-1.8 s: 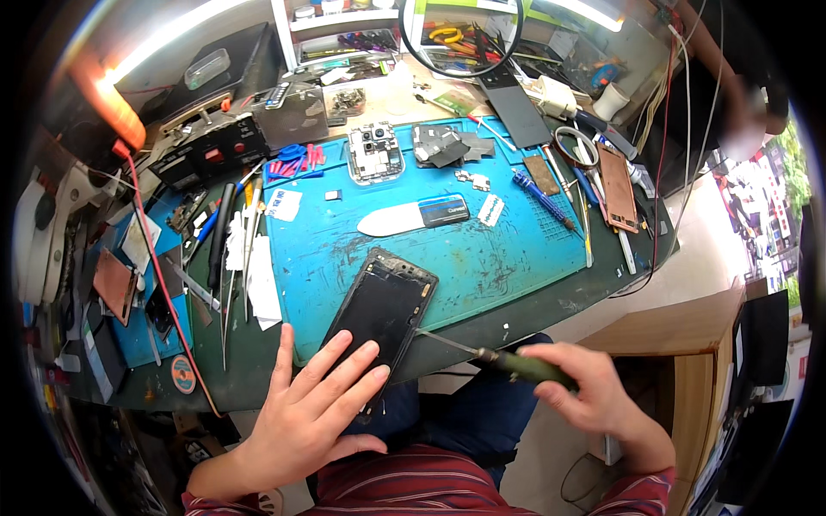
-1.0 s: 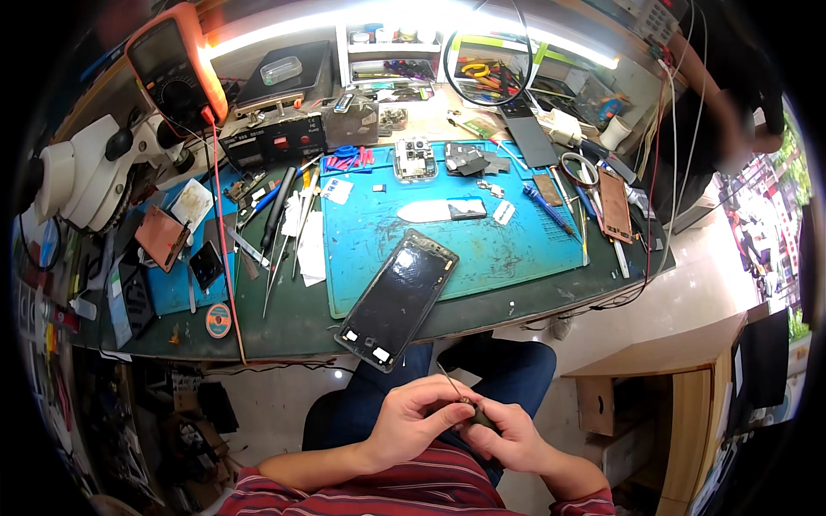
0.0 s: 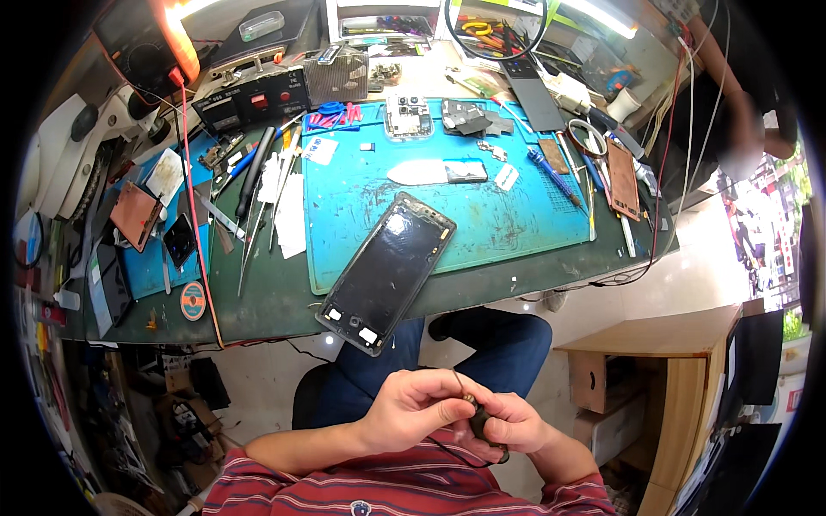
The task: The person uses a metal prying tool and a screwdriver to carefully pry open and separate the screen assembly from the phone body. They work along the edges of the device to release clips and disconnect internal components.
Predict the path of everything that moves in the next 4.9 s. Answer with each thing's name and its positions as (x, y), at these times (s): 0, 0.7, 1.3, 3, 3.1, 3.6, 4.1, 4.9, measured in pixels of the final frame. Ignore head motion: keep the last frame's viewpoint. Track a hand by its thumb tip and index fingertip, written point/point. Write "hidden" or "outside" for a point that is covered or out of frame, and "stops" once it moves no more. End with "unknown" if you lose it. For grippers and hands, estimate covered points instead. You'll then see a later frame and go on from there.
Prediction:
green-handled rotary screwdriver tool: (475, 413) (536, 279) (534, 268) (508, 320) (510, 321) (497, 338) (487, 354) (469, 377)
left hand: (462, 410)/(477, 398) (366, 352)/(378, 324) (352, 338)/(375, 323) (351, 336)/(375, 318) (351, 333)/(372, 313) (351, 333)/(368, 313) stops
right hand: (482, 428)/(450, 425) (575, 311)/(552, 268) (580, 294)/(551, 258) (560, 340)/(525, 307) (558, 343)/(522, 312) (549, 356)/(513, 330) (538, 370)/(502, 346) (517, 389)/(484, 370)

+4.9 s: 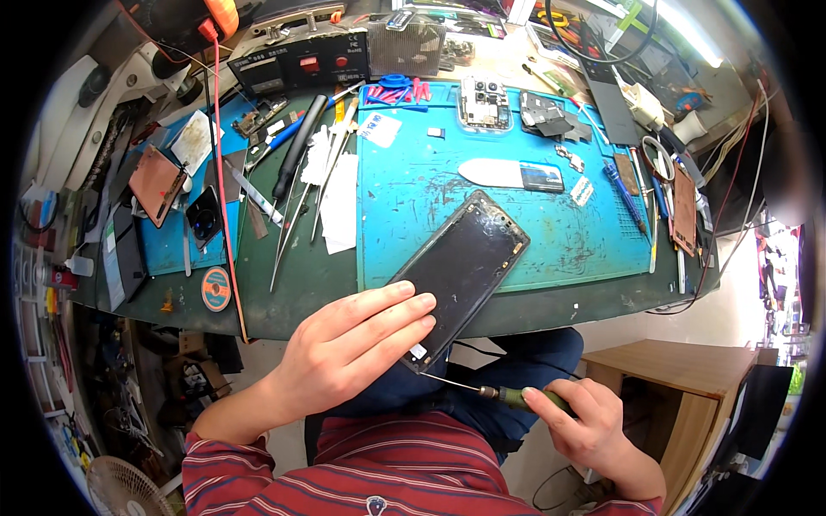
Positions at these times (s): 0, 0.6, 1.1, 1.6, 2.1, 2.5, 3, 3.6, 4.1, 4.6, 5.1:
black phone frame: (456, 280) (470, 282) (475, 256) (468, 250) (471, 266) (467, 271) (467, 272) (465, 271) (473, 265) (484, 260) (484, 260)
green-handled rotary screwdriver tool: (506, 395) (592, 344) (615, 348) (627, 326) (614, 326) (610, 338) (610, 336) (610, 330) (611, 323) (192, 353) (99, 256)
left hand: (396, 342)/(422, 318) (412, 357)/(437, 322) (460, 327)/(466, 284) (533, 325)/(552, 283) (540, 368)/(549, 293) (541, 377)/(554, 304) (543, 376)/(554, 301) (530, 365)/(548, 301) (536, 365)/(554, 304) (196, 368)/(224, 337) (102, 265)/(94, 256)
right hand: (549, 412)/(525, 393) (587, 384)/(608, 339) (604, 390)/(632, 344) (628, 376)/(652, 328) (646, 378)/(639, 324) (645, 393)/(638, 341) (646, 393)/(640, 342) (648, 388)/(640, 335) (636, 377)/(642, 324) (473, 421)/(465, 373) (535, 405)/(550, 365)

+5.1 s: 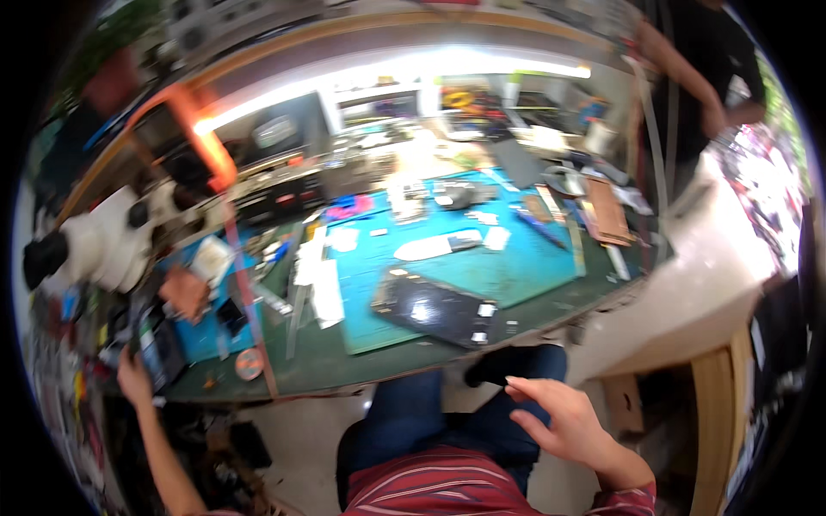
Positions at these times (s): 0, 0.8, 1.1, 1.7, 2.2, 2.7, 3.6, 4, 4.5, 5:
thin metal scalpel-like pry tool: (576, 245) (601, 251) (588, 279) (549, 313) (552, 309) (552, 307) (554, 300) (555, 304) stops
left hand: (135, 354)/(126, 345) (453, 393)/(448, 345) (482, 379)/(493, 327) (488, 380)/(491, 337) (491, 377)/(491, 336) (491, 377)/(494, 336) (492, 375)/(497, 329) (501, 367)/(500, 317) (491, 361)/(496, 312) (488, 374)/(496, 322)
right hand: (518, 415)/(516, 378) (606, 255)/(595, 253) (581, 306)/(576, 286) (529, 338)/(526, 323) (526, 332)/(520, 319) (526, 330)/(518, 316) (526, 317)/(518, 310) (538, 304)/(531, 305) (530, 309)/(526, 298) (528, 319)/(524, 306)

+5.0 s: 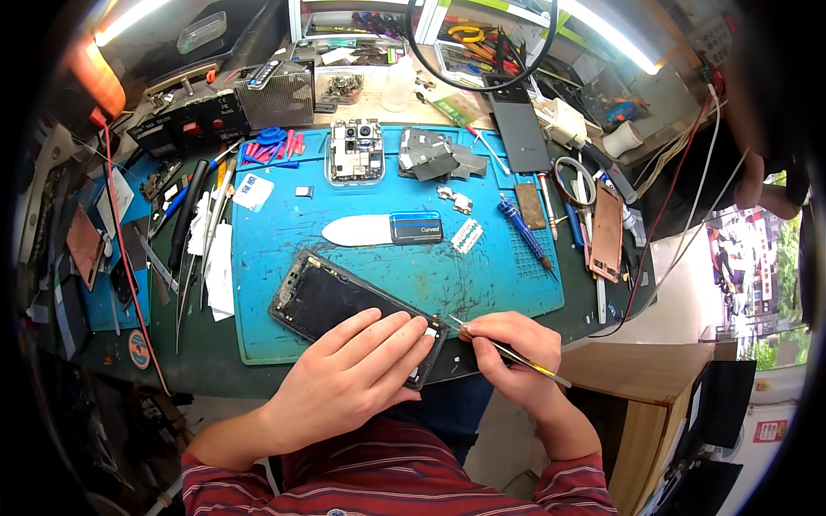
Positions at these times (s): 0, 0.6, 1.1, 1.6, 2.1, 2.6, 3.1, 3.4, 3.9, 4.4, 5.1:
thin metal scalpel-like pry tool: (511, 353) (496, 339) (488, 328) (486, 327) (484, 312) (480, 319) (467, 308) (451, 297) (435, 280) (420, 266) (403, 255)
right hand: (469, 339)/(468, 326) (457, 328)/(449, 313) (436, 316)/(429, 298) (424, 308)/(417, 290) (438, 300)/(427, 286) (429, 307)/(422, 294) (410, 299)/(401, 281) (399, 291)/(391, 273) (383, 276)/(378, 262) (371, 263)/(365, 249) (353, 254)/(347, 235)

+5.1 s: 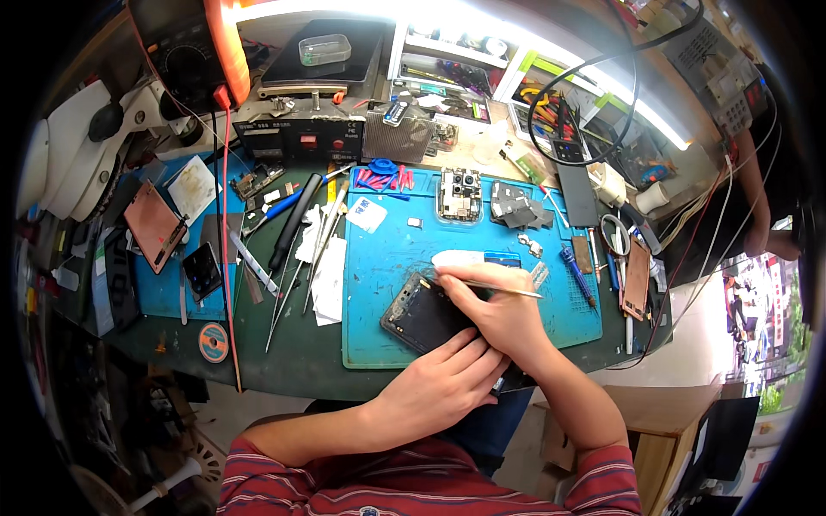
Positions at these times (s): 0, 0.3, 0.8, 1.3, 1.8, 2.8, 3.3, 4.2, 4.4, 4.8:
thin metal scalpel-like pry tool: (488, 286) (483, 278) (543, 319) (529, 341) (528, 337) (488, 297) (506, 308) (502, 313) (493, 304) (502, 311)
right hand: (446, 282)/(441, 266) (443, 278)/(439, 265) (496, 316)/(495, 301) (485, 333)/(486, 323) (480, 324)/(479, 315) (445, 293)/(444, 283) (458, 305)/(458, 292) (452, 304)/(452, 293) stops

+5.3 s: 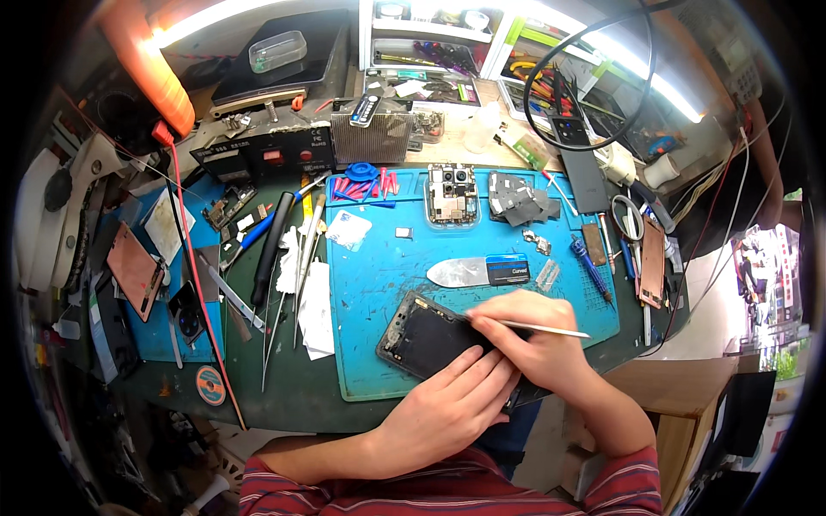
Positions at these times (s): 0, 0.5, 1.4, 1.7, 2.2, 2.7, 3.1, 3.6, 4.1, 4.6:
thin metal scalpel-like pry tool: (525, 325) (536, 335) (585, 367) (577, 364) (529, 333) (526, 329) (537, 337) (488, 299) (596, 378) (580, 383)
right hand: (476, 324)/(475, 314) (487, 333)/(485, 323) (545, 363)/(542, 356) (535, 359)/(533, 352) (482, 329)/(479, 318) (475, 323)/(473, 313) (487, 331)/(484, 321) (432, 300)/(429, 286) (551, 368)/(554, 357) (538, 373)/(540, 362)

